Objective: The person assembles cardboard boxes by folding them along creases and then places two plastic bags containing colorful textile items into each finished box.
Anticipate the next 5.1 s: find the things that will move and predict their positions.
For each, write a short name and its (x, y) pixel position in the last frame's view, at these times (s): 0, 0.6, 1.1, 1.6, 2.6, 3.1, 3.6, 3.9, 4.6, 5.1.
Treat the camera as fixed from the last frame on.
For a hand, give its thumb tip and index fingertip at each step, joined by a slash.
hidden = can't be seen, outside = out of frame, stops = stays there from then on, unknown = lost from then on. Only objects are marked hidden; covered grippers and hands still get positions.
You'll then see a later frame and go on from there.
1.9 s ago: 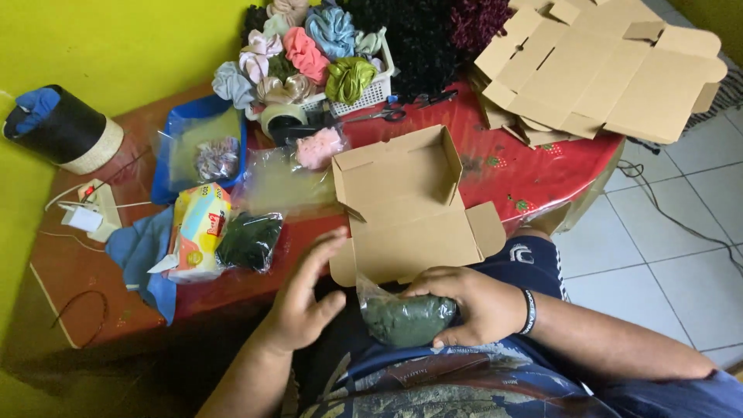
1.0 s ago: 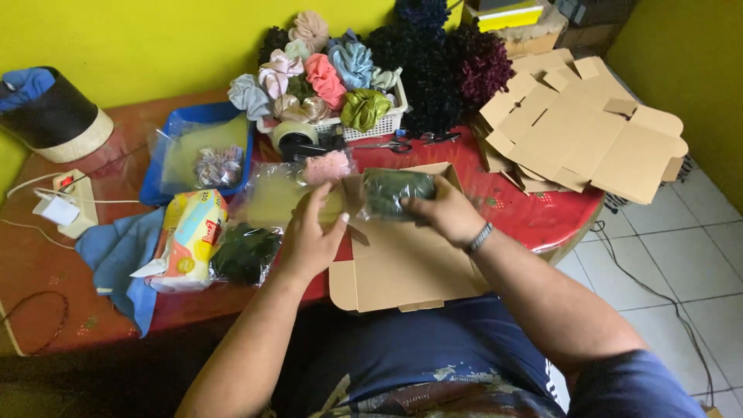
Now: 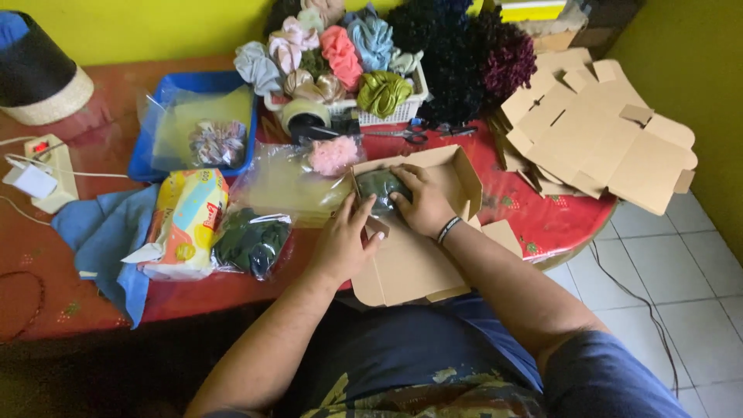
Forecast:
bagged dark green scrunchie: (380, 189) (375, 193) (395, 184) stops
bagged pink and lilac patterned scrunchie: (217, 144) (217, 144) (217, 144) (228, 142) (440, 262) (464, 143) (414, 180) (406, 177) (440, 271) (450, 315)
left hand: (380, 236)/(374, 194) (332, 229)/(327, 201) (208, 130)/(181, 118) (229, 139)/(206, 128) (443, 292)/(401, 208) (404, 184)/(393, 139) (393, 196)/(387, 153) (385, 176)/(409, 148) (458, 287)/(455, 261) (415, 273)/(438, 294)
right hand: (393, 195)/(392, 167) (386, 213)/(372, 180) (536, 195)/(532, 181) (532, 214)/(528, 210) (454, 287)/(455, 228) (469, 139)/(471, 131) (443, 205)/(442, 155) (430, 208)/(436, 183) (479, 276)/(479, 261) (504, 267)/(499, 257)

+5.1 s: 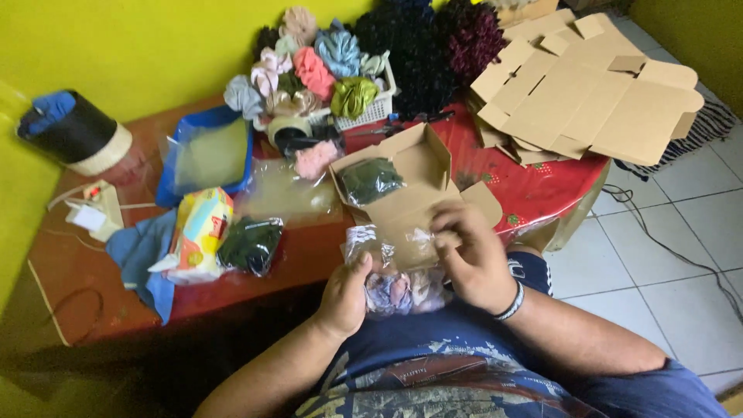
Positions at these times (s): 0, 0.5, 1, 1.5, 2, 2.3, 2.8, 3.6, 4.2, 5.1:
brown cardboard mailer box: (402, 190) (402, 190) (402, 190) (402, 190) (402, 190) (402, 190) (402, 190) (392, 185) (394, 178) (435, 209)
bagged dark green scrunchie: (370, 180) (370, 180) (370, 180) (370, 180) (370, 180) (370, 180) (370, 180) (375, 176) (373, 174) (417, 240)
bagged pink and lilac patterned scrunchie: (402, 287) (408, 326) (408, 286) (391, 176) (369, 143) (373, 152) (397, 149) (398, 151) (400, 150) (408, 189)
left hand: (365, 252)/(392, 270) (352, 291)/(352, 253) (400, 306)/(390, 269) (390, 193)/(372, 169) (380, 150)/(366, 127) (378, 141)/(372, 133) (357, 163)/(357, 143) (365, 184)/(366, 161) (365, 184)/(363, 154) (384, 272)/(390, 226)
right hand: (437, 235)/(433, 227) (426, 355)/(398, 315) (428, 308)/(422, 266) (440, 175)/(467, 126) (394, 183)/(386, 142) (391, 160)/(382, 146) (413, 151)/(420, 138) (417, 171)/(409, 129) (421, 156)/(433, 117) (509, 232)/(514, 230)

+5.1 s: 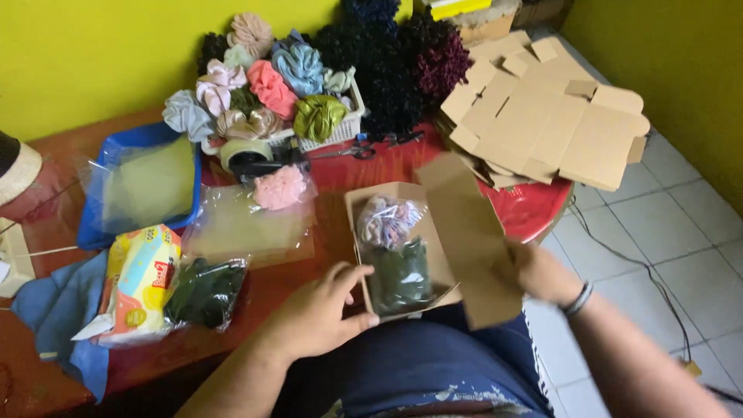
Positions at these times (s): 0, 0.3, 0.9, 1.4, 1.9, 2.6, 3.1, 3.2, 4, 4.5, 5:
brown cardboard mailer box: (420, 246) (400, 236) (404, 241) (403, 278) (407, 295) (400, 323) (392, 299) (393, 303) (393, 301) (399, 313) (390, 264)
bagged dark green scrunchie: (401, 276) (424, 258) (414, 240) (425, 270) (454, 327) (438, 335) (429, 312) (429, 313) (427, 315) (447, 345) hidden
bagged pink and lilac patterned scrunchie: (388, 222) (370, 240) (373, 254) (375, 306) (378, 336) (363, 341) (364, 312) (362, 317) (361, 318) (359, 360) hidden
left hand: (372, 323)/(374, 269) (335, 265)/(325, 229) (347, 244)/(340, 217) (323, 283)/(343, 278) (344, 310)/(345, 274) (262, 313)/(315, 287) (325, 305)/(327, 283) (322, 308)/(322, 284) (314, 307)/(335, 278) (311, 317)/(317, 301) (330, 280)/(309, 243)
right hand: (493, 263)/(495, 257) (451, 192)/(449, 180) (432, 235)/(435, 218) (474, 251)/(460, 262) (470, 280)/(459, 248) (518, 245)/(445, 253) (449, 277)/(437, 272) (462, 280)/(448, 272) (444, 260)/(429, 257) (479, 266)/(434, 259) (444, 239)/(428, 214)

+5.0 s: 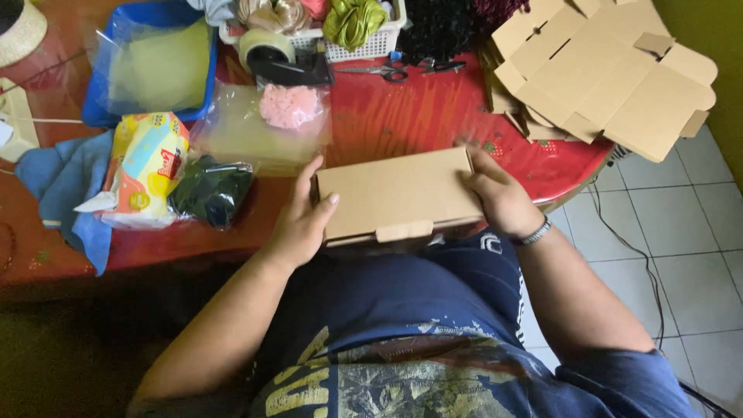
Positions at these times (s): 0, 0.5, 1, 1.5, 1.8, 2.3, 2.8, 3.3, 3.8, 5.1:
brown cardboard mailer box: (399, 195) (401, 178) (400, 174) (401, 176) (402, 175) (399, 172) (398, 171) (398, 169) (397, 168) (407, 158)
left hand: (338, 194)/(322, 155) (381, 211)/(380, 167) (377, 204)/(380, 170) (378, 206)/(385, 186) (380, 204)/(389, 187) (380, 203)/(387, 193) (380, 198)/(386, 192) (382, 195)/(386, 195) (383, 196)/(383, 196) (384, 166)/(378, 115)
right hand: (462, 176)/(450, 149) (421, 211)/(417, 154) (423, 200)/(412, 160) (420, 195)/(409, 165) (422, 191)/(412, 164) (421, 197)/(411, 168) (415, 192)/(407, 179) (420, 201)/(415, 181) (417, 188)/(417, 185) (430, 197)/(440, 149)

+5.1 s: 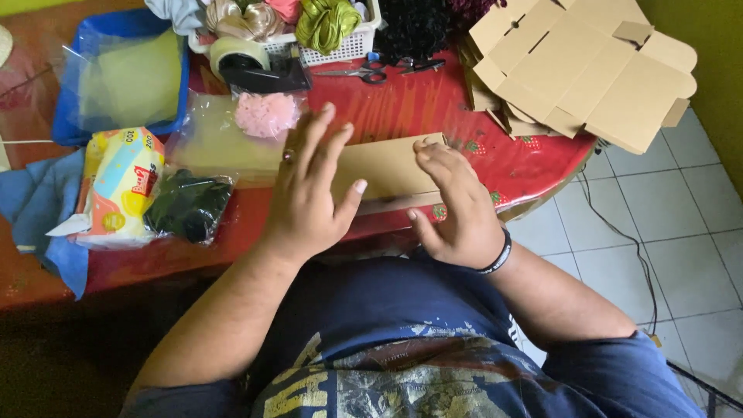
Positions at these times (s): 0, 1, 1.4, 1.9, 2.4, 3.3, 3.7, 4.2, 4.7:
brown cardboard mailer box: (383, 172) (400, 154) (194, 35) (66, 71) (91, 61) outside (363, 72) (344, 121) (332, 138)
left hand: (362, 178)/(352, 127) (333, 189)/(302, 146) (138, 98)/(95, 70) (34, 82)/(19, 92) (117, 110)/(90, 58) (15, 34)/(18, 25) (380, 163)/(327, 94) (350, 139)/(332, 118) (310, 133)/(343, 139)
right hand: (410, 211)/(417, 161) (477, 170)/(487, 137) (461, 145)/(464, 117) (440, 159)/(440, 142) (438, 164)/(436, 149) (435, 162)/(435, 145) (363, 114)/(405, 56) (375, 144)/(404, 69) (402, 143)/(395, 112)

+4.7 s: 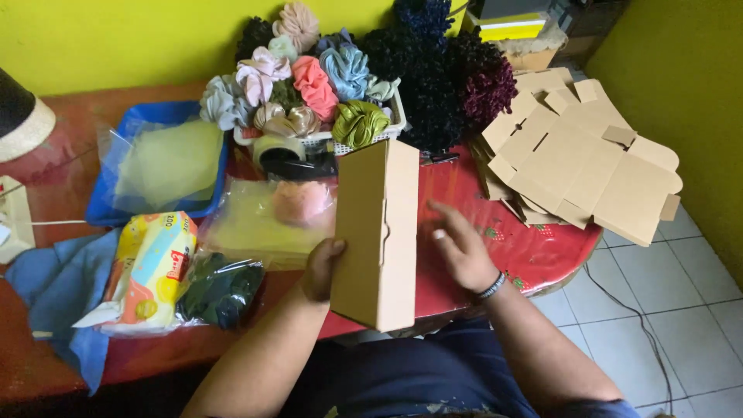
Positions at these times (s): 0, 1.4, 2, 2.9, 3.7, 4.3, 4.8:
brown cardboard mailer box: (376, 235) (400, 268) (408, 253) (410, 262) (397, 235) stops
left hand: (357, 230)/(383, 232) (370, 280)/(379, 244) (361, 277)/(361, 250) (359, 275)/(344, 243) (333, 260)/(326, 233) (395, 268)/(393, 218) (387, 277)/(389, 227)
right hand: (435, 235)/(428, 207) (438, 357)/(449, 281) (458, 291)/(461, 262) (481, 250)/(472, 232) (504, 255)/(512, 224) (478, 267)/(484, 242) (470, 266)/(473, 249)

